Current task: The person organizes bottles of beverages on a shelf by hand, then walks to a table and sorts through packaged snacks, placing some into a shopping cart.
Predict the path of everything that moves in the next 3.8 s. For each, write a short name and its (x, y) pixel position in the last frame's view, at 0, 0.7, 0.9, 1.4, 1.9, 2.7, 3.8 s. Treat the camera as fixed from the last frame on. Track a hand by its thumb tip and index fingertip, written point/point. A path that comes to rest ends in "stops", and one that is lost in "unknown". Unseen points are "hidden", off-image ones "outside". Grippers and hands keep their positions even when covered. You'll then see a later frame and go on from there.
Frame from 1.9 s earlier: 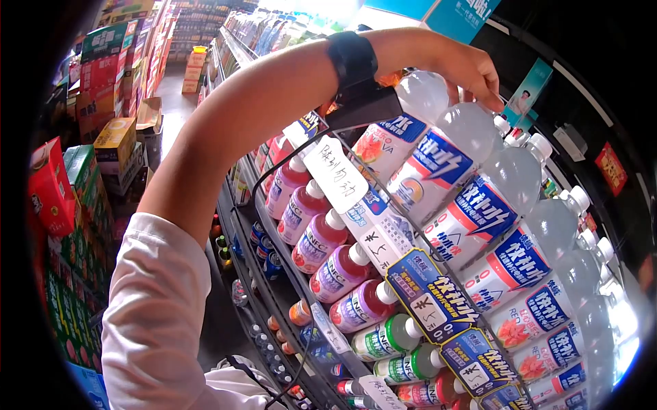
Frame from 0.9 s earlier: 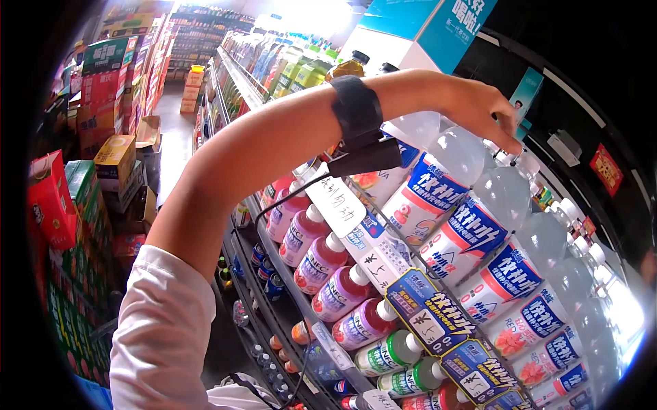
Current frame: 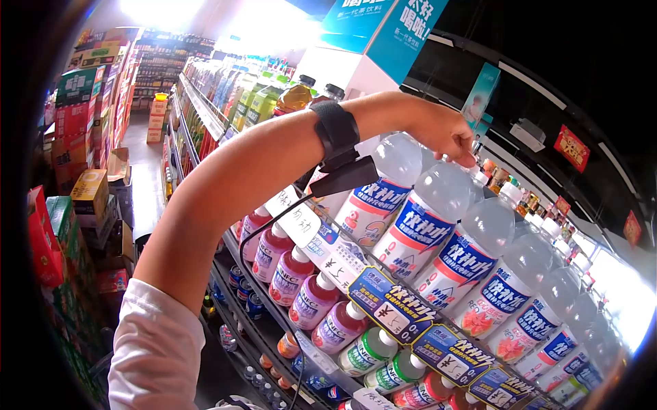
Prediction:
clear bottle with blue and pink label: (422, 223) (421, 228) (419, 227) (419, 226) (420, 223) (418, 239) (418, 239)
left hand: (474, 169)/(460, 158) (474, 171)/(457, 161) (472, 167)/(467, 161) (473, 167)/(470, 159) (477, 179)/(452, 165) (507, 195)/(493, 175) (524, 218)/(497, 192)

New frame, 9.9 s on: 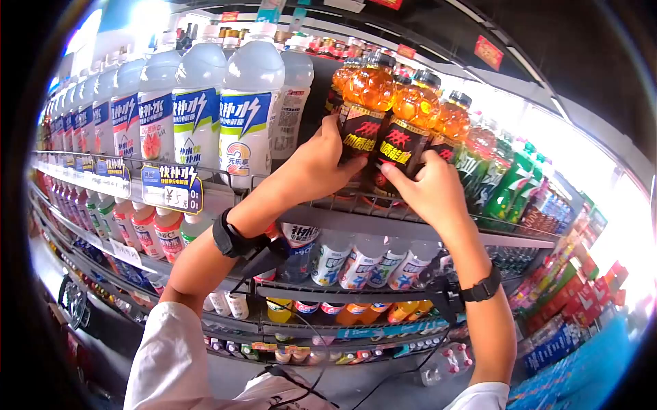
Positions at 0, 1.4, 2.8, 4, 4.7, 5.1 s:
amber energy drink bottle with black label: (362, 118) (364, 125) (363, 133) (366, 131) stops
amber energy drink bottle with black label: (404, 133) (406, 146) stops
amber energy drink bottle with black label: (443, 141) (443, 147) (444, 155) stops
left hand: (363, 161)/(338, 124) (368, 166)/(340, 126) (357, 169)/(331, 141) (359, 165)/(339, 130) stops
right hand: (388, 171)/(418, 169) (433, 159)/(474, 126) (430, 74)/(425, 69) (418, 69)/(421, 73) (451, 91)/(466, 101) (451, 89)/(462, 97)

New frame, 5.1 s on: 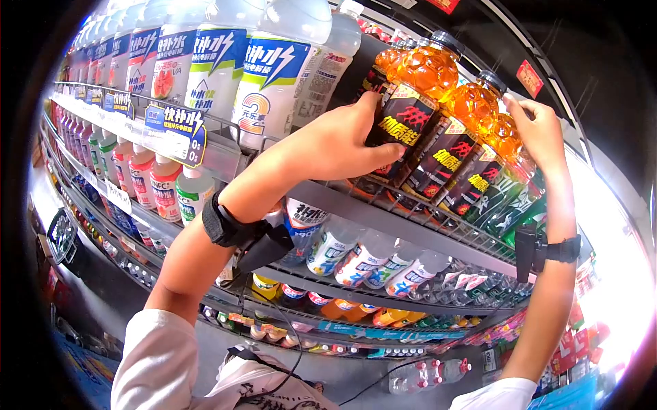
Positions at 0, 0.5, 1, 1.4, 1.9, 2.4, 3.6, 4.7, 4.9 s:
amber energy drink bottle with black label: (453, 143) (453, 143) (453, 143) (460, 131) (450, 154) (450, 154) hidden hidden hidden
left hand: (398, 150)/(379, 111) (398, 150)/(379, 110) (397, 150)/(382, 110) (396, 147)/(378, 116) (403, 157)/(371, 121) (402, 156)/(371, 91) (277, 361)/(275, 353) (435, 379)/(432, 377) (457, 375)/(454, 373)
right hand: (507, 97)/(514, 110) (516, 98)/(531, 101) (465, 106)/(493, 115) (438, 152)/(462, 147) (441, 198)/(455, 193) (432, 227)/(443, 209) (428, 404)/(430, 406) outside outside

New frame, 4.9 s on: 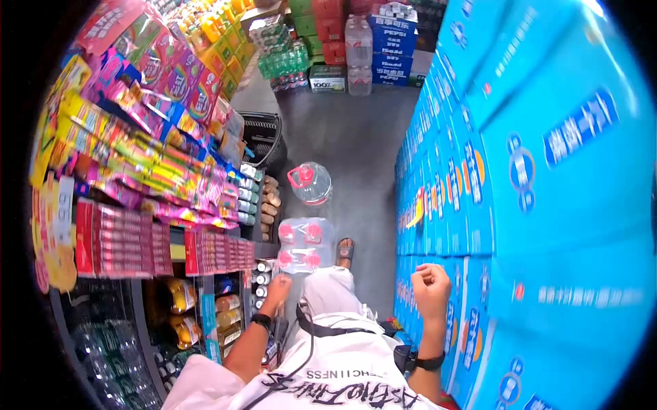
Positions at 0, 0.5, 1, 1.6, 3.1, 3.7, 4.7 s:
left hand: (289, 278)/(287, 276) (330, 143)/(327, 143) (343, 77)/(343, 82) (339, 50)/(339, 54) (523, 70)/(521, 71) (551, 124)/(549, 124) (577, 190)/(576, 193)
right hand: (417, 275)/(419, 279) (401, 112)/(402, 115) (410, 49)/(413, 50) (429, 23)/(429, 28) (546, 82)/(541, 83) (588, 126)/(586, 127) (616, 179)/(615, 180)

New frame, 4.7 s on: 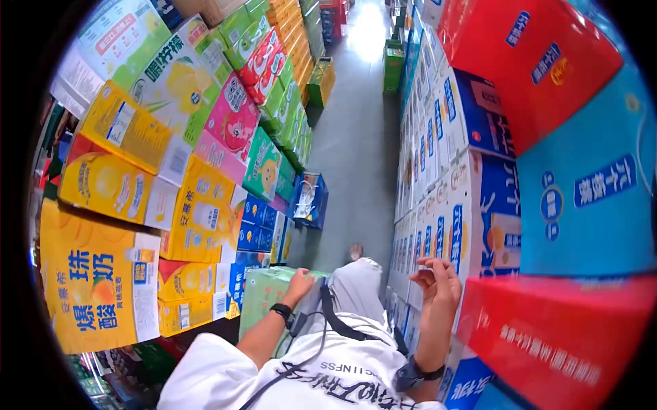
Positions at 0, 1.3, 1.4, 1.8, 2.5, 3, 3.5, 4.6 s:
left hand: (313, 277)/(306, 271) (342, 13)/(341, 15) (343, 10)/(343, 12) outside outside outside outside outside
right hand: (438, 262)/(429, 263) outside outside outside outside outside outside outside

